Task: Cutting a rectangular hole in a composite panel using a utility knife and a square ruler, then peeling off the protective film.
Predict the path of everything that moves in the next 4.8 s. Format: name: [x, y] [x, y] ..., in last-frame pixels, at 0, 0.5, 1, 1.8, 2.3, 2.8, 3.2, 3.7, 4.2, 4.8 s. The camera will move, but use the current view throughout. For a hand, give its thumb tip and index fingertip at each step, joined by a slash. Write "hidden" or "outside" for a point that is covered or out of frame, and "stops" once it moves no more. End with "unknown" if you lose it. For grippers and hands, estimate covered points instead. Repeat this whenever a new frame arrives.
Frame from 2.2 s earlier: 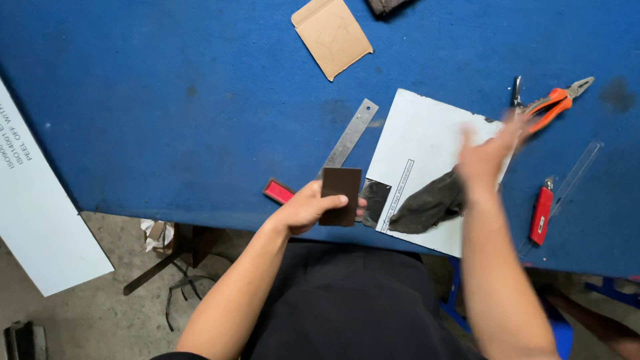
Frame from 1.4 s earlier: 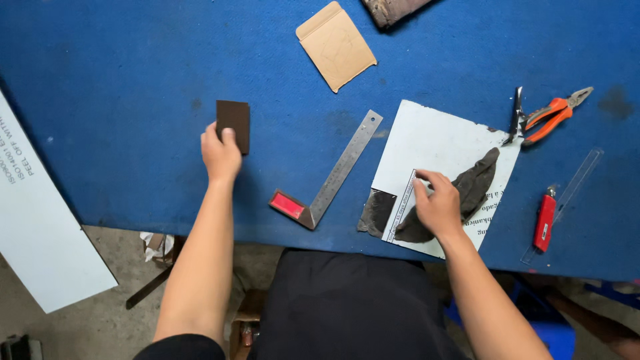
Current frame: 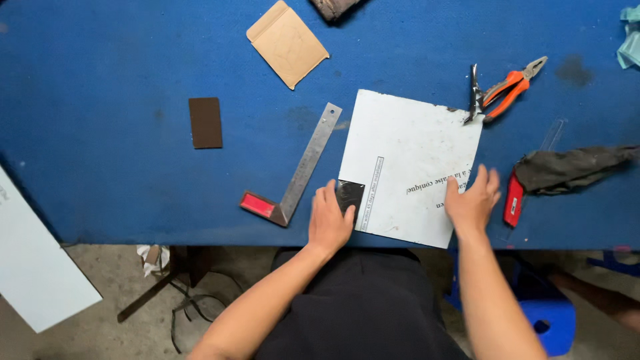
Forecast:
steel try square with red handle: [301, 179] [301, 179] [301, 179] [310, 168] [314, 182] [383, 195] [386, 203] [397, 201] [393, 198] [386, 183]
white film-covered composite panel: [408, 167] [416, 170] [421, 178] [418, 155] stops
left hand: [350, 208]/[333, 181] [335, 208]/[332, 208] [203, 141]/[204, 155] [306, 190]/[290, 161] [333, 208]/[323, 200] [357, 208]/[357, 189] [343, 255]/[347, 230] [349, 247]/[352, 229] [352, 247]/[354, 227] [349, 234]/[346, 210]
right hand: [449, 183]/[481, 168] [431, 175]/[463, 152] [452, 185]/[473, 160] [456, 206]/[470, 192] [345, 245]/[345, 226] [385, 235]/[382, 231] [388, 246]/[389, 245] [380, 253]/[397, 234] [377, 252]/[384, 235] [443, 151]/[445, 147]

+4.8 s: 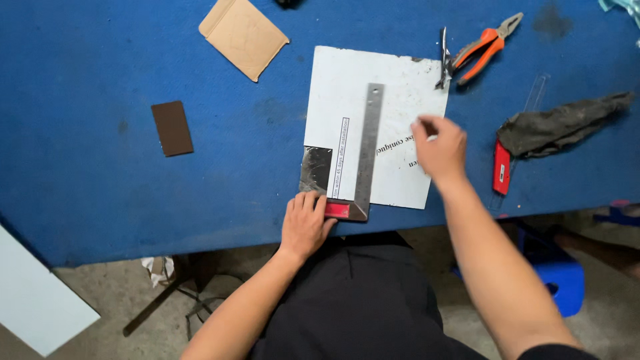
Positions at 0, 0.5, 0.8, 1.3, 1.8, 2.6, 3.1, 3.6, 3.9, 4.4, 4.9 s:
steel try square with red handle: [365, 165] [344, 180] [388, 162] [393, 193] [393, 193] [349, 186] [326, 186] [320, 189] stops
left hand: [332, 222]/[324, 198] [378, 253]/[356, 234] [382, 254]/[363, 223] [308, 187]/[310, 177] [321, 189]/[316, 174] [287, 181]/[283, 159] [308, 197]/[308, 174] [306, 199]/[301, 176] [314, 197]/[307, 177] stops
right hand: [416, 123]/[418, 119] [373, 209]/[368, 206] [402, 203]/[397, 197] [431, 204]/[422, 193] [449, 187]/[457, 171] [386, 165]/[398, 151] [367, 169]/[377, 148] [347, 189]/[361, 155] [344, 189]/[355, 158] stops

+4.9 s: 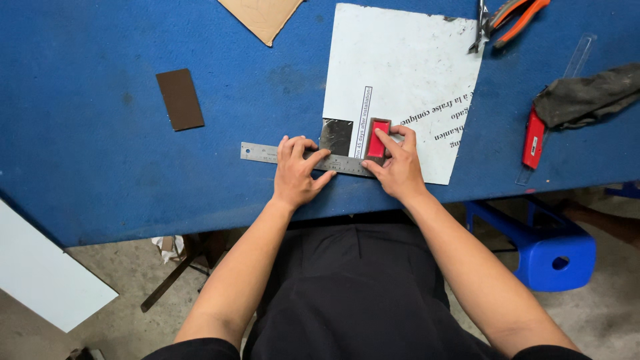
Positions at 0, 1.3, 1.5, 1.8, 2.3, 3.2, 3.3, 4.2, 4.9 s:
steel try square with red handle: [338, 164] [341, 164] [342, 165] [338, 164] [339, 164] [316, 161] stops
orange-handled pliers: [522, 14] [522, 14] [522, 14] outside outside [573, 6] stops
thin black pen: hidden hidden hidden [485, 40] [483, 43] [413, 206] [408, 206] [395, 209] [391, 208]
black scrap strip with crumpled film: [482, 24] [482, 24] [482, 24] outside outside [502, 10] stops
left hand: [334, 172]/[327, 154] [334, 172]/[327, 154] [335, 172]/[329, 154] [334, 172]/[328, 153] [334, 172]/[327, 152] [375, 178]/[380, 149] stops
right hand: [365, 164]/[379, 131] [438, 90]/[439, 87] [476, 22]/[491, 13] [504, 10]/[513, 5] [506, 14]/[518, 8] [396, 187]/[397, 184] [392, 186]/[396, 184] [386, 184]/[387, 188] [386, 184]/[386, 187]

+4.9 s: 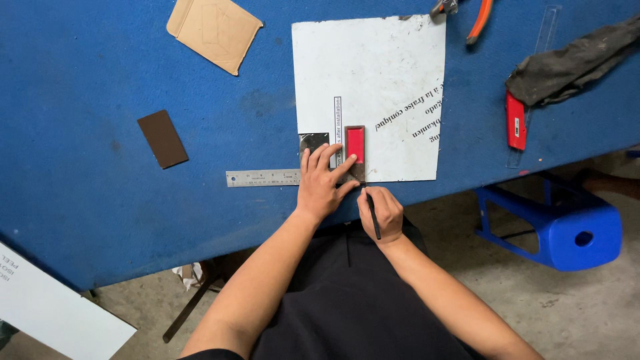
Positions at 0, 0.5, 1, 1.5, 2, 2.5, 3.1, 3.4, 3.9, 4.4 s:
steel try square with red handle: [296, 178] [295, 177] [296, 177] [329, 176] [330, 161] [362, 110] [367, 142] [379, 122] [371, 162] [375, 141]
thin black pen: [373, 213] [376, 214] [380, 210] [495, 114] [490, 128] stops
left hand: [358, 186]/[355, 157] [358, 185]/[355, 157] [358, 186]/[355, 158] [331, 192]/[324, 166] [329, 171]/[321, 152] [370, 146]/[380, 142] [330, 209]/[329, 204] [327, 198]/[324, 189] [344, 217]/[343, 217] [345, 201]/[344, 189]
right hand: [366, 189]/[365, 192] [366, 189]/[366, 191] [367, 189]/[367, 192] [478, 121]/[498, 126] [393, 134]/[407, 105] [406, 187]/[401, 170] [392, 198]/[395, 184] [417, 184]/[420, 171] [366, 202]/[358, 200] [385, 157]/[385, 151]

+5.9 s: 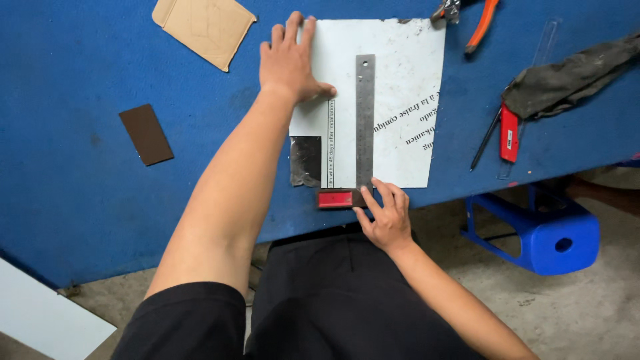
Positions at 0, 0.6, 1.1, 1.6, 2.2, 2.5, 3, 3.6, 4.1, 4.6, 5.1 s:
steel try square with red handle: [364, 140] [358, 145] [356, 136] [358, 136] [358, 137] [358, 136] [358, 137] [359, 139] [358, 139] [357, 127] [355, 128]
white film-covered composite panel: [378, 103] [342, 98] stops
red utility knife: [509, 133] [509, 133] [509, 133] [509, 133] [509, 133] [509, 133] [509, 133] [516, 111] [413, 170] [365, 158] [357, 157]
left hand: [336, 93]/[310, 17] [328, 130]/[309, 74] [340, 215]/[334, 176] [343, 213]/[335, 176] [342, 213]/[334, 177] [356, 207]/[358, 195] [355, 197]/[355, 189] [347, 199]/[356, 185] [352, 210]/[349, 184] [350, 210]/[349, 171] [351, 185]/[350, 162]
right hand: [357, 205]/[362, 189] [357, 208]/[360, 192] [356, 204]/[362, 186] [358, 203]/[365, 187] [358, 203]/[364, 187] [362, 205]/[366, 187] [374, 192]/[377, 181] [513, 121]/[524, 110] [422, 163]/[413, 155] [364, 173]/[371, 160] [357, 176]/[362, 152]

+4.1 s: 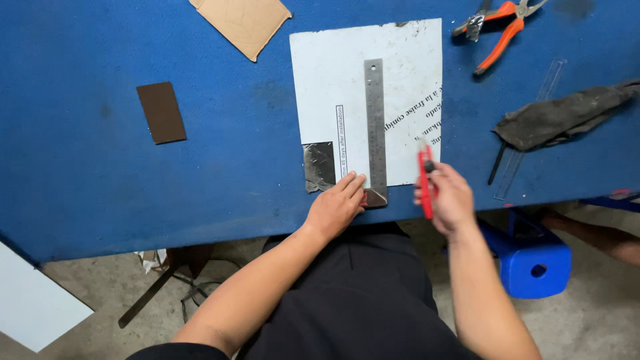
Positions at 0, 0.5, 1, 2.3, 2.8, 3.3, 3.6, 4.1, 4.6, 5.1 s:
steel try square with red handle: [376, 145] [376, 134] stops
red utility knife: [426, 180] [380, 164] [373, 161] [371, 154] stops
left hand: [361, 213]/[362, 187] [359, 212]/[364, 174] [365, 188]/[367, 166] [359, 197]/[365, 166] [359, 201]/[359, 160] [368, 189]/[358, 149] [364, 195]/[356, 149] stops
right hand: [436, 174]/[428, 166] [378, 178]/[386, 166] [372, 180]/[379, 157] [371, 182]/[378, 164] [371, 187]/[377, 169] [366, 191]/[378, 169] stops

